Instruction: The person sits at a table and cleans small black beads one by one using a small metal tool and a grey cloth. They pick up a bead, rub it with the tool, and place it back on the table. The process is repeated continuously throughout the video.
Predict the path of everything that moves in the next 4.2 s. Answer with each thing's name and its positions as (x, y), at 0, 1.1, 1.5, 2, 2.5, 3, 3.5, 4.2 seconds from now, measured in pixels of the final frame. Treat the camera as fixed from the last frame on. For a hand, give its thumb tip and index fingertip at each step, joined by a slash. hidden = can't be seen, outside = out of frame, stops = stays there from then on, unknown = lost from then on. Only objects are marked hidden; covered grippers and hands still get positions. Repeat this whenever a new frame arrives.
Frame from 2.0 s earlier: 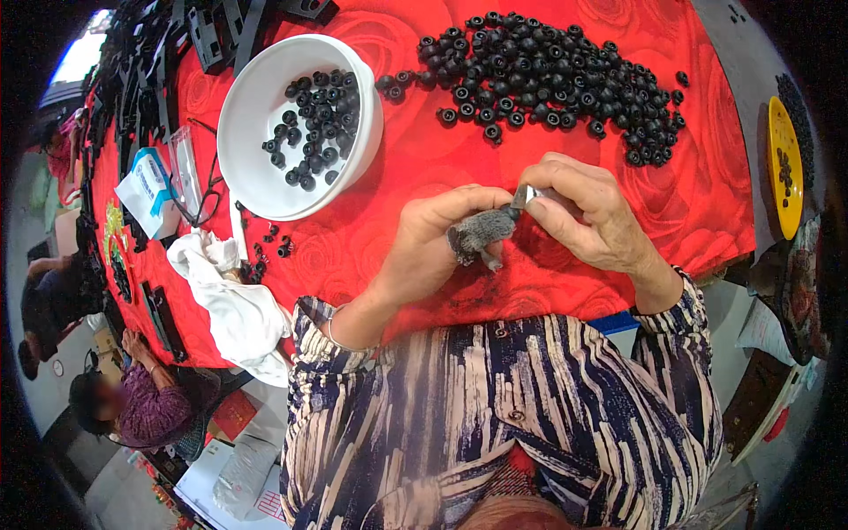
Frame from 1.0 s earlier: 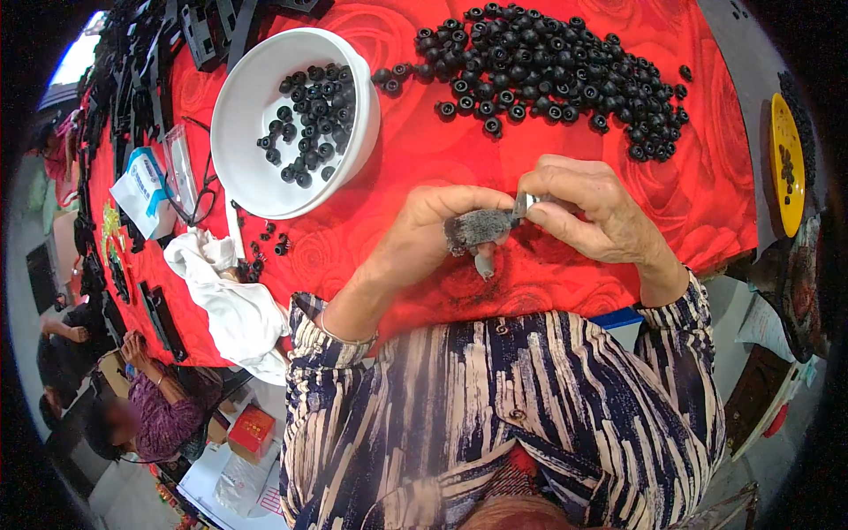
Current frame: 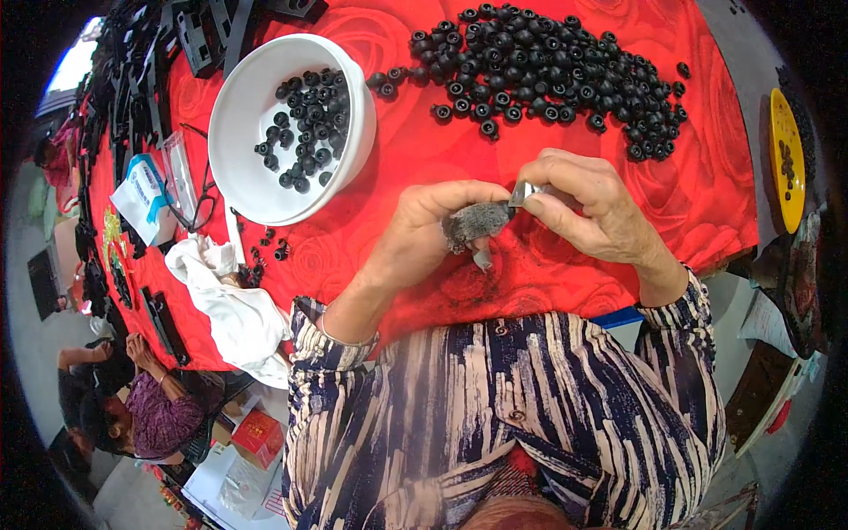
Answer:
small metal blade: (523, 193) (523, 197) (542, 205) (557, 259) (570, 215) (566, 253) (561, 267) (530, 187)
black bead: (509, 209) (509, 212) (499, 200) (515, 215) (511, 199) (524, 236) (517, 225) (503, 204)
left hand: (482, 216)/(509, 200) (486, 216)/(509, 202) (478, 204)/(498, 191) (496, 209)/(525, 215) (504, 220)/(508, 178) (501, 235)/(520, 227) (498, 222)/(526, 213) (486, 215)/(504, 193)
right hand: (529, 204)/(528, 190) (530, 207)/(526, 195) (535, 229)/(525, 199) (522, 233)/(524, 202) (528, 216)/(535, 192) (526, 249)/(526, 227) (524, 245)/(521, 211) (543, 194)/(528, 179)

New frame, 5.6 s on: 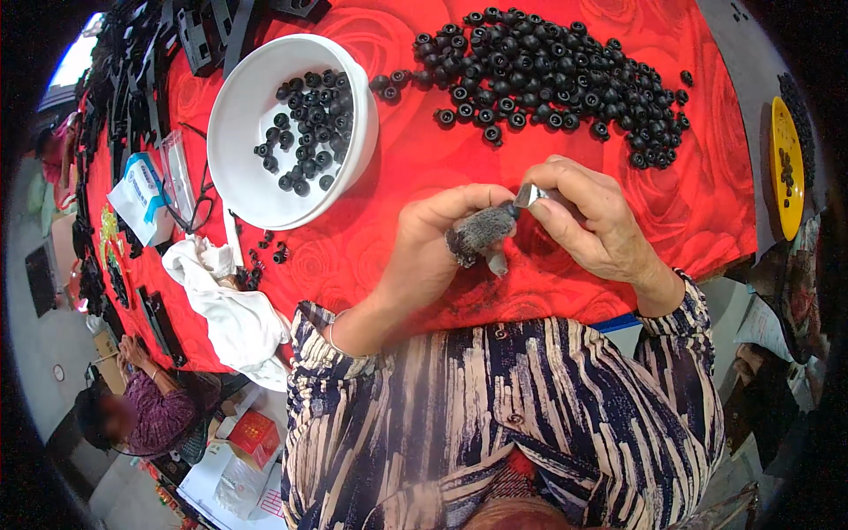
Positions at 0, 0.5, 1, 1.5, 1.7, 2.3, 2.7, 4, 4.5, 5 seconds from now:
small metal blade: (529, 196) (533, 210) (537, 244) (552, 262) (553, 266) (557, 249) (555, 246) (551, 258) (568, 274) (566, 226)
black bead: (510, 211) (518, 227) (484, 182) (520, 222) (518, 217) hidden hidden hidden hidden hidden
black bead: (445, 118) (445, 118) (445, 118) (445, 118) (445, 118) (445, 118) (447, 118) (517, 229) (523, 244) (512, 220)
left hand: (492, 219)/(511, 201) (488, 219)/(518, 212) (458, 182)/(491, 175) (504, 219)/(529, 218) (494, 213)/(522, 211) (266, 168)/(241, 136) (440, 164)/(452, 133) (496, 216)/(518, 217) (507, 235)/(529, 236) (499, 234)/(520, 213)
right hand: (537, 207)/(532, 190) (542, 219)/(533, 206) (536, 254)/(528, 236) (528, 245)/(529, 211) (526, 241)/(532, 217) (528, 222)/(547, 210) (528, 222)/(547, 212) (530, 245)/(519, 210) (526, 258)/(527, 226) (536, 239)/(536, 203)

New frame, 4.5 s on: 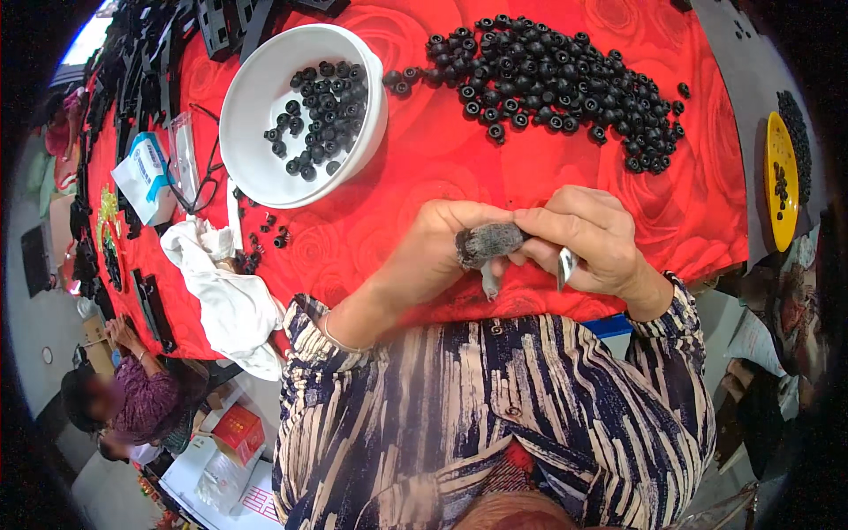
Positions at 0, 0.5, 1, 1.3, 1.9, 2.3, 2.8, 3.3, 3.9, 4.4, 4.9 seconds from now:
small metal blade: (564, 266) (564, 220) (529, 196) (529, 194) (525, 202) (529, 208) (565, 199) (571, 269) (559, 271) (556, 263) (534, 208)
black bead: (522, 235) (512, 212) (511, 208) (512, 208) (511, 214) (515, 220) (504, 196) (525, 221) (522, 229) (522, 217) hidden
left hand: (506, 228)/(527, 230) (498, 226)/(519, 207) (496, 223)/(515, 201) (499, 227)/(516, 197) (495, 223)/(514, 208) (494, 230)/(517, 212) (485, 192)/(509, 187) (507, 235)/(525, 214) (504, 234)/(522, 212) (504, 224)/(520, 207) (479, 195)/(494, 179)
right hand: (523, 251)/(526, 218) (534, 232)/(535, 197) (540, 207)/(532, 189) (538, 208)/(531, 187) (535, 213)/(528, 198) (539, 217)/(530, 202) (550, 218)/(540, 193) (532, 241)/(540, 218) (533, 241)/(526, 210) (525, 237)/(527, 205) (514, 205)/(531, 180)

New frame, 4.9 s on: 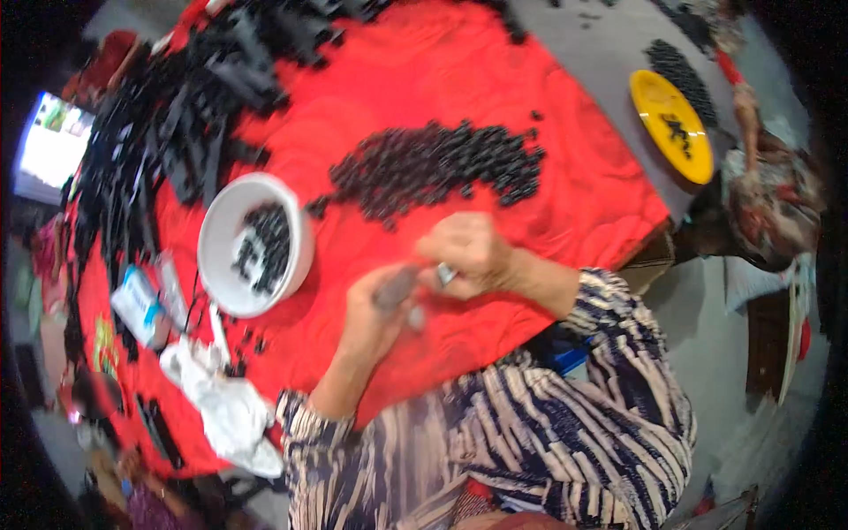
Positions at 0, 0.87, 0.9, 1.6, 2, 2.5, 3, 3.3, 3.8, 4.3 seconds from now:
small metal blade: (445, 274) (437, 273) (435, 273) (473, 166) (459, 186) (463, 241) (448, 249) (450, 265) (449, 293) (443, 304)
black bead: hidden hidden hidden hidden hidden (404, 236) (404, 236) (390, 250) hidden hidden
left hand: (403, 278)/(414, 261) (259, 277)/(247, 243) (260, 277)/(249, 243) (402, 281)/(401, 258) (407, 272)/(403, 252) (390, 265)/(387, 244) (384, 264)/(379, 239) (383, 263)/(379, 242) (394, 277)/(391, 249) (403, 291)/(408, 264)
right hand: (429, 277)/(434, 252) (429, 266)/(435, 253) (428, 266)/(434, 253) (477, 162)/(474, 143) (463, 186)/(457, 159) (443, 231)/(434, 220) (446, 242)/(438, 230) (443, 255)/(435, 242) (429, 284)/(418, 255) (425, 310)/(405, 287)

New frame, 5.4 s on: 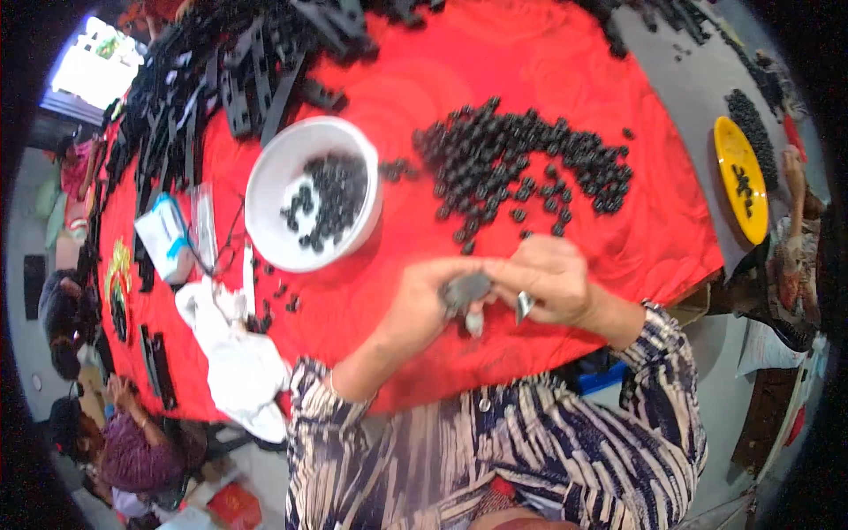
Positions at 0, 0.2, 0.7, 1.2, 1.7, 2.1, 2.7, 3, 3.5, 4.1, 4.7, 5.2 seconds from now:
small metal blade: (523, 306) (533, 313) (532, 319) (523, 253) (503, 257) (502, 261) (502, 271) (500, 298) (503, 257) (501, 260) (500, 262) (503, 290)
black bead: hidden hidden (498, 286) (483, 269) (487, 269) (487, 273) (491, 280) (466, 250) (487, 269) (485, 270) (485, 272) (473, 252)
left hand: (475, 279)/(492, 271) (482, 286)/(498, 270) (483, 289)/(498, 274) (480, 285)/(488, 260) (480, 283)/(491, 262) (479, 285)/(494, 266) (479, 286)/(497, 273) (461, 267)/(476, 249) (476, 279)/(492, 263) (472, 278)/(490, 263) (476, 282)/(493, 265) (457, 263)/(476, 246)
right hand: (497, 292)/(485, 267) (505, 292)/(493, 264) (503, 301)/(501, 278) (518, 277)/(502, 246) (512, 269)/(503, 248) (511, 273)/(502, 254) (509, 279)/(501, 265) (506, 297)/(498, 282) (510, 265)/(501, 249) (510, 268)/(501, 252) (509, 269)/(503, 254) (507, 297)/(499, 277)

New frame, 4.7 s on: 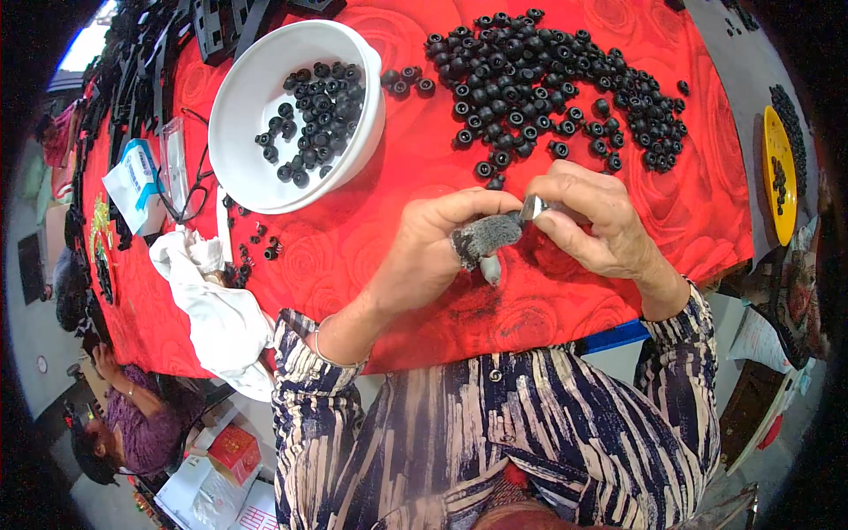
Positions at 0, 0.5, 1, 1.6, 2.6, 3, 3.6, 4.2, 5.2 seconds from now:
small metal blade: (533, 208) (535, 245) (563, 291) (578, 260) (565, 244) (558, 237) (579, 261) (577, 285) (539, 210)
black bead: (514, 219) (501, 193) (532, 237) (363, 128) hidden hidden hidden hidden hidden
black bead: (496, 183) (496, 183) (496, 183) (496, 183) (509, 208) (513, 218) (532, 255) (530, 239) (516, 224)
left hand: (501, 230)/(523, 211) (480, 204)/(503, 185) (508, 242)/(527, 223) (370, 160)/(336, 114) (498, 195)/(497, 178) (487, 209)/(509, 204) (519, 262)/(535, 256) (514, 248)/(532, 227) (495, 234)/(516, 206)
right hand: (544, 219)/(537, 199) (538, 253)/(531, 227) (530, 256)/(536, 223) (537, 225)/(557, 222) (533, 221)/(551, 203) (522, 239)/(530, 206) (534, 272)/(529, 242) (533, 257)/(538, 226) (550, 221)/(538, 201)

